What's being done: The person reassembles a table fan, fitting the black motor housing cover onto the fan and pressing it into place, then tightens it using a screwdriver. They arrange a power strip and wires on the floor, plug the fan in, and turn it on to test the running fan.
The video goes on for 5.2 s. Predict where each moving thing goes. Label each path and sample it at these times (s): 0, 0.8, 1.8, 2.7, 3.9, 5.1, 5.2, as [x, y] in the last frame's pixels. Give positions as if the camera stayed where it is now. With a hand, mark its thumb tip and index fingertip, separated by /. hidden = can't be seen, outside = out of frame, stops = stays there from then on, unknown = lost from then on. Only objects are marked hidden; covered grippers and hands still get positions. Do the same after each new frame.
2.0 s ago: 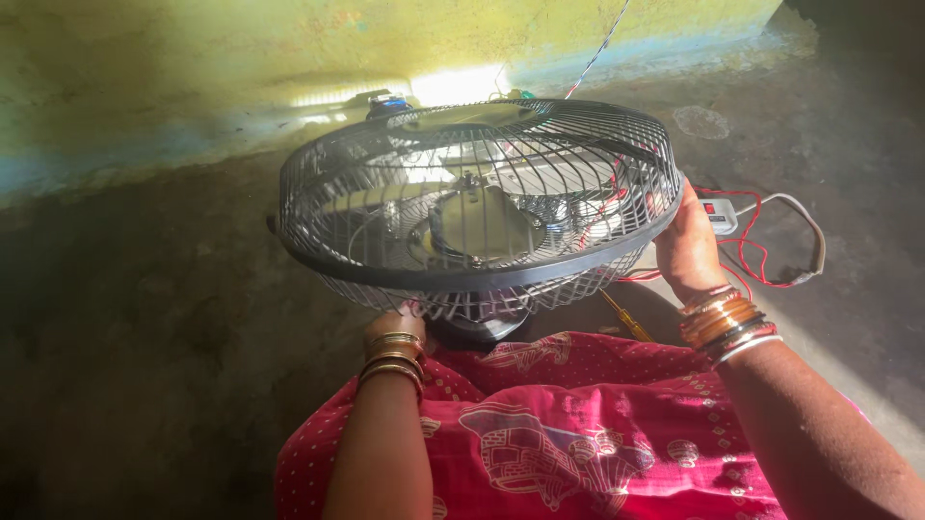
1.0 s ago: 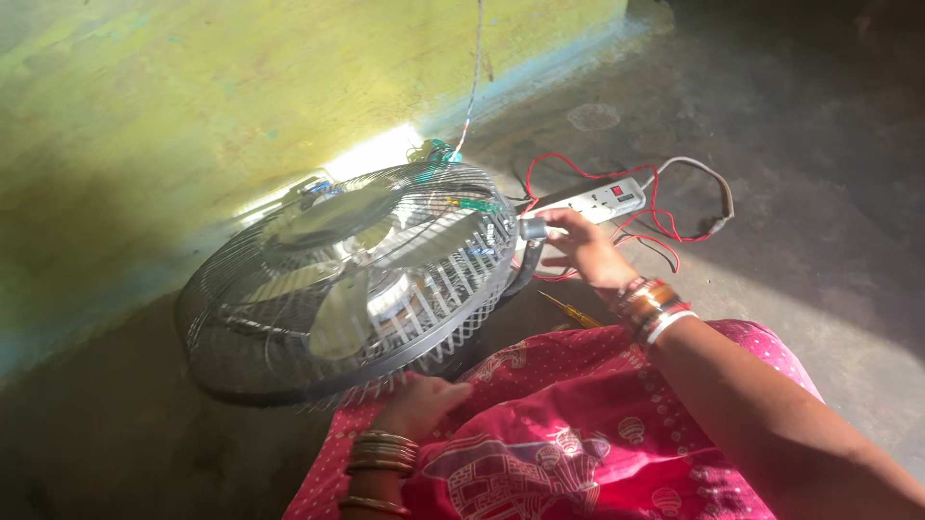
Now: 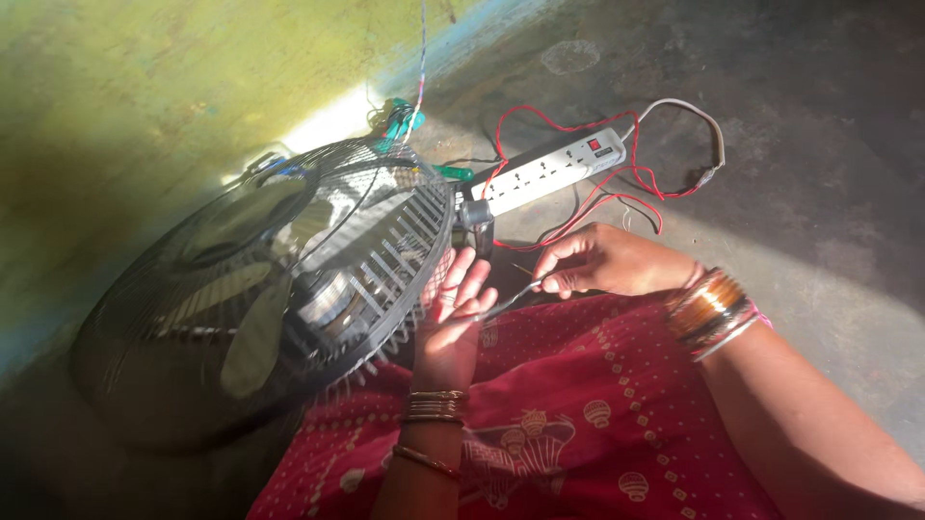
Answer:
black table fan: [275, 289] [275, 289] [220, 292] [234, 240] stops
thin black fan cord: [509, 300] [497, 278] [442, 254] [389, 238] [484, 192] [497, 218] [497, 217]
left hand: [478, 310]/[453, 260] [442, 361]/[440, 346] [396, 261]/[383, 266] [482, 178]/[470, 153] [483, 201]/[478, 194] [494, 224]/[491, 218] [494, 224]/[490, 217]
right hand: [553, 291]/[540, 283] [565, 251]/[564, 241] [527, 218]/[518, 205] [489, 247]/[477, 210] [521, 175]/[526, 203] [513, 193]/[522, 213] [517, 181]/[520, 210]

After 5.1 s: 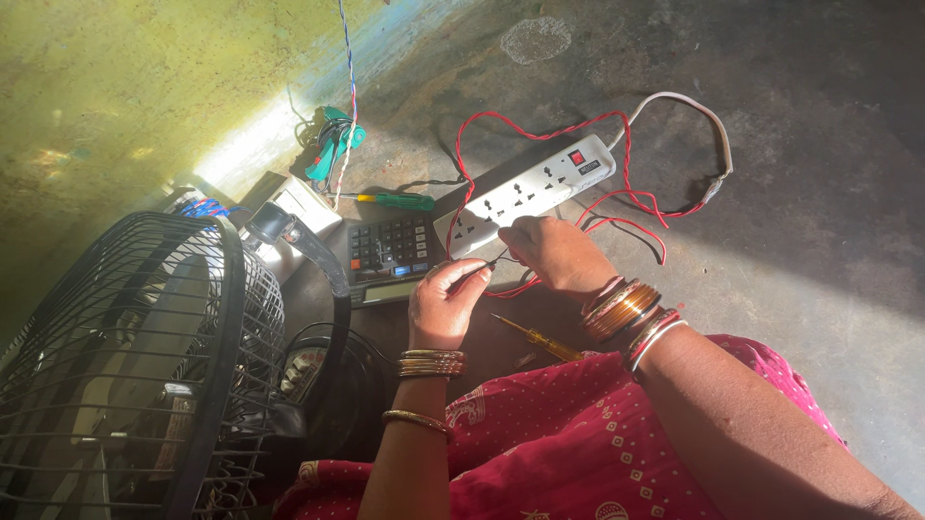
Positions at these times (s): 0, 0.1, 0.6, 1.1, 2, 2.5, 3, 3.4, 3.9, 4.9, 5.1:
red twisted wire: [535, 137] [535, 137] [535, 137] [535, 137] [515, 150] [509, 139] [499, 132] [457, 175] [446, 283] [426, 192] [423, 181]
thin black fan cord: [488, 264] [489, 263] [475, 264] [427, 295] [329, 363] [334, 364] [331, 354] [343, 358] [346, 410] hidden hidden
left hand: [486, 274]/[482, 264] [486, 274]/[481, 264] [474, 272]/[470, 262] [417, 305]/[412, 304] [320, 370]/[314, 370] [337, 368]/[335, 369] [340, 360]/[346, 355] [358, 372]/[364, 370] [343, 426]/[352, 403] [340, 330]/[343, 318] [339, 327]/[339, 317]
right hand: [504, 235]/[517, 251] [507, 222]/[515, 250] [515, 247]/[519, 267] [571, 244]/[576, 213] [578, 251]/[589, 229] [572, 265]/[587, 238] [573, 256]/[584, 231] [481, 304]/[477, 274] [384, 487]/[372, 431] [309, 259]/[324, 246] [282, 250]/[301, 239]

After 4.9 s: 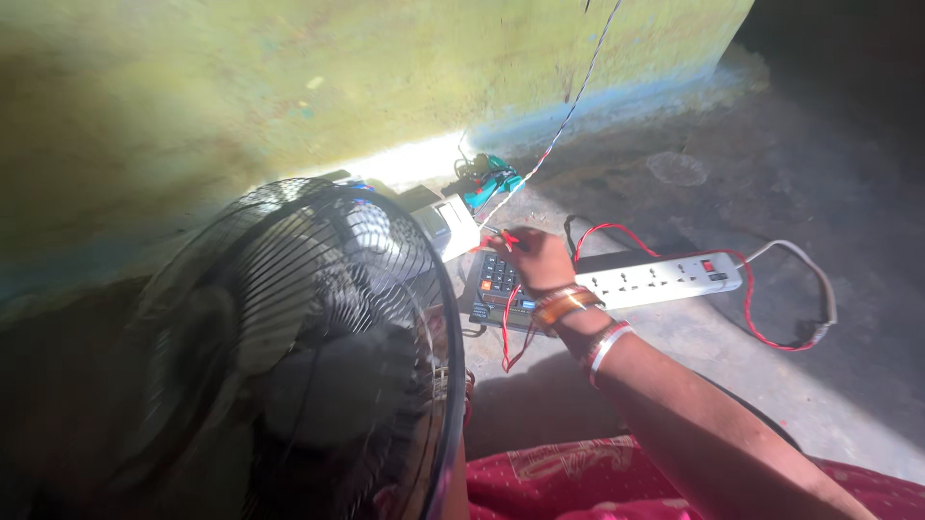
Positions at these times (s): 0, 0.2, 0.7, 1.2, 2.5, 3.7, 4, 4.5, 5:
left hand: [455, 320]/[457, 312] [444, 320]/[443, 312] stops
right hand: [496, 243]/[504, 239] [459, 230]/[469, 229] [421, 224]/[426, 220] [417, 235]/[412, 226] [408, 233]/[416, 229] [422, 217]/[420, 218] [454, 203]/[453, 209] [443, 213]/[439, 205] [441, 220]/[439, 215]

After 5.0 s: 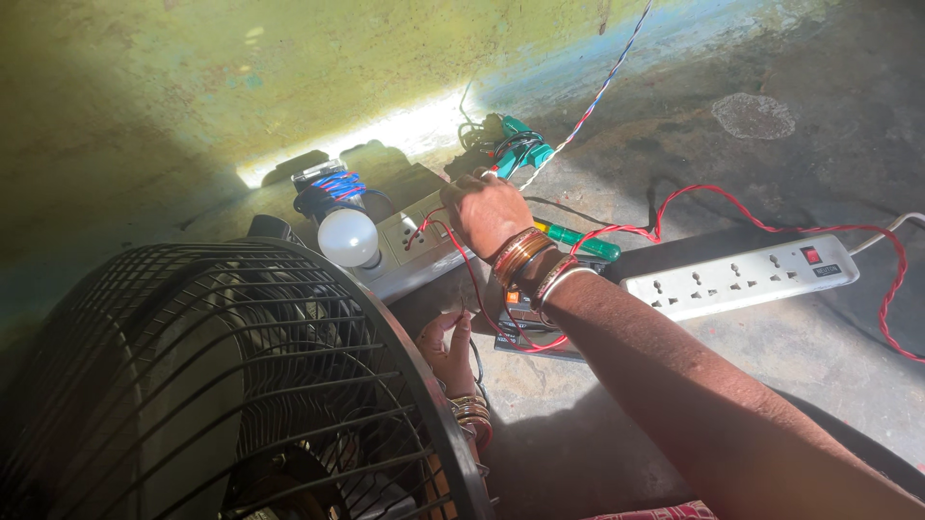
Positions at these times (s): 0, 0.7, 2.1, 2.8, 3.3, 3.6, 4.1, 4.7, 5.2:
white power strip: [740, 279] [740, 279] [740, 279] [722, 330] [727, 363] stops
red twisted wire: [691, 186] [693, 187] [667, 206] stops
thin black fan cord: [477, 364] [479, 363] [497, 369] [608, 374] [537, 424] [523, 412] [533, 415] [531, 419] [526, 424]
left hand: [468, 319]/[463, 315] [464, 319]/[459, 315] [505, 360]/[501, 352] [597, 398]/[592, 383] [661, 403]/[657, 394] [693, 418]/[687, 409] [685, 407]/[677, 396] [692, 411]/[679, 404] [681, 409]/[671, 403]
right hand: [457, 207]/[454, 199] [449, 221]/[436, 204] [670, 371]/[652, 352] [735, 338]/[718, 299] [731, 378]/[713, 357] [705, 399]/[693, 390] [733, 378]/[734, 366] [720, 415]/[714, 396] [711, 423]/[713, 401]

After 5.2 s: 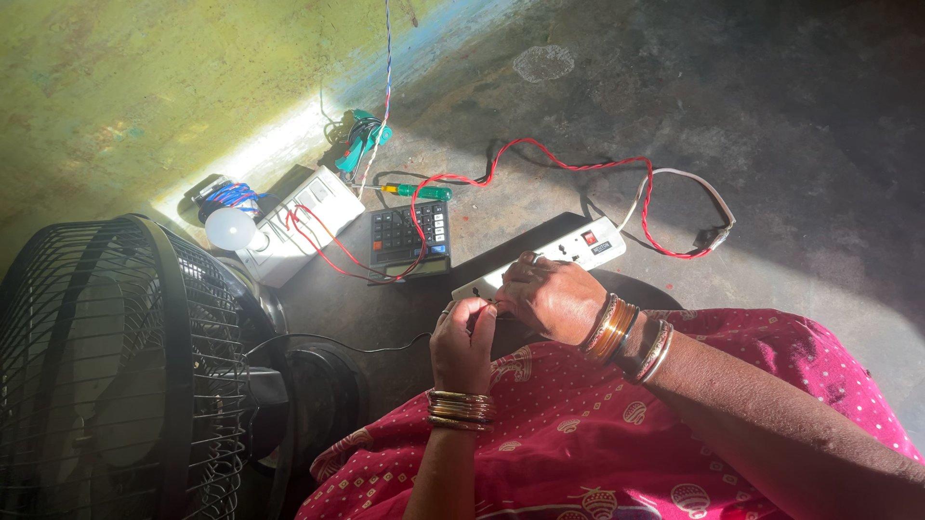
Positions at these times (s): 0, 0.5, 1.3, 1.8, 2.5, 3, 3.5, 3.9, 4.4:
left hand: [489, 308]/[486, 307] [494, 311]/[490, 308] [478, 304]/[476, 302] [481, 305]/[479, 302] [470, 308]/[470, 304] [468, 311]/[470, 308] [470, 309]/[471, 306] [476, 309]/[477, 302] [488, 329]/[473, 288]
right hand: [502, 311]/[503, 294] [513, 310]/[513, 297] [498, 307]/[499, 295] [499, 303]/[498, 303] [574, 285]/[570, 261] [568, 283]/[566, 257] [568, 284]/[565, 258] [567, 287]/[566, 258] [565, 292]/[564, 266]

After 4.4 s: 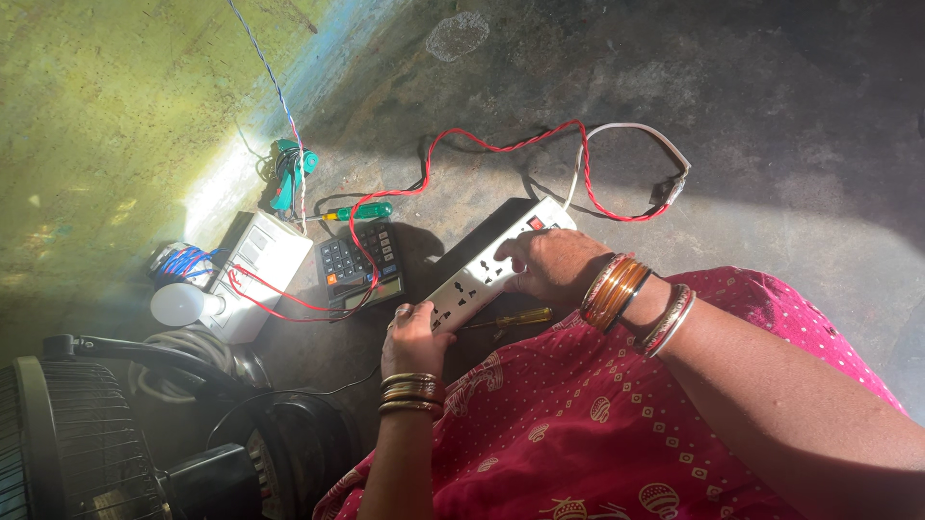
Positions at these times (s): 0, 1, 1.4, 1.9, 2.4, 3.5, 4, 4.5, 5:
thin black fan cord: [325, 393] [318, 399] [313, 391] [307, 368] [311, 365] [308, 383] [296, 392] [305, 388] [313, 384]
left hand: [451, 337]/[426, 302] [425, 363]/[417, 355] [402, 346]/[409, 337] [418, 326]/[416, 322] [423, 329]/[419, 325] [420, 321]/[423, 321] [424, 324]/[424, 323] [427, 324]/[428, 322] [439, 326]/[441, 325]
right hand: [507, 290]/[504, 261] [503, 310]/[500, 285] [503, 310]/[499, 285] [501, 309]/[498, 283] [501, 310]/[497, 286] [518, 272]/[495, 245] [577, 251]/[537, 223] [568, 249]/[533, 221] [578, 255]/[542, 211]

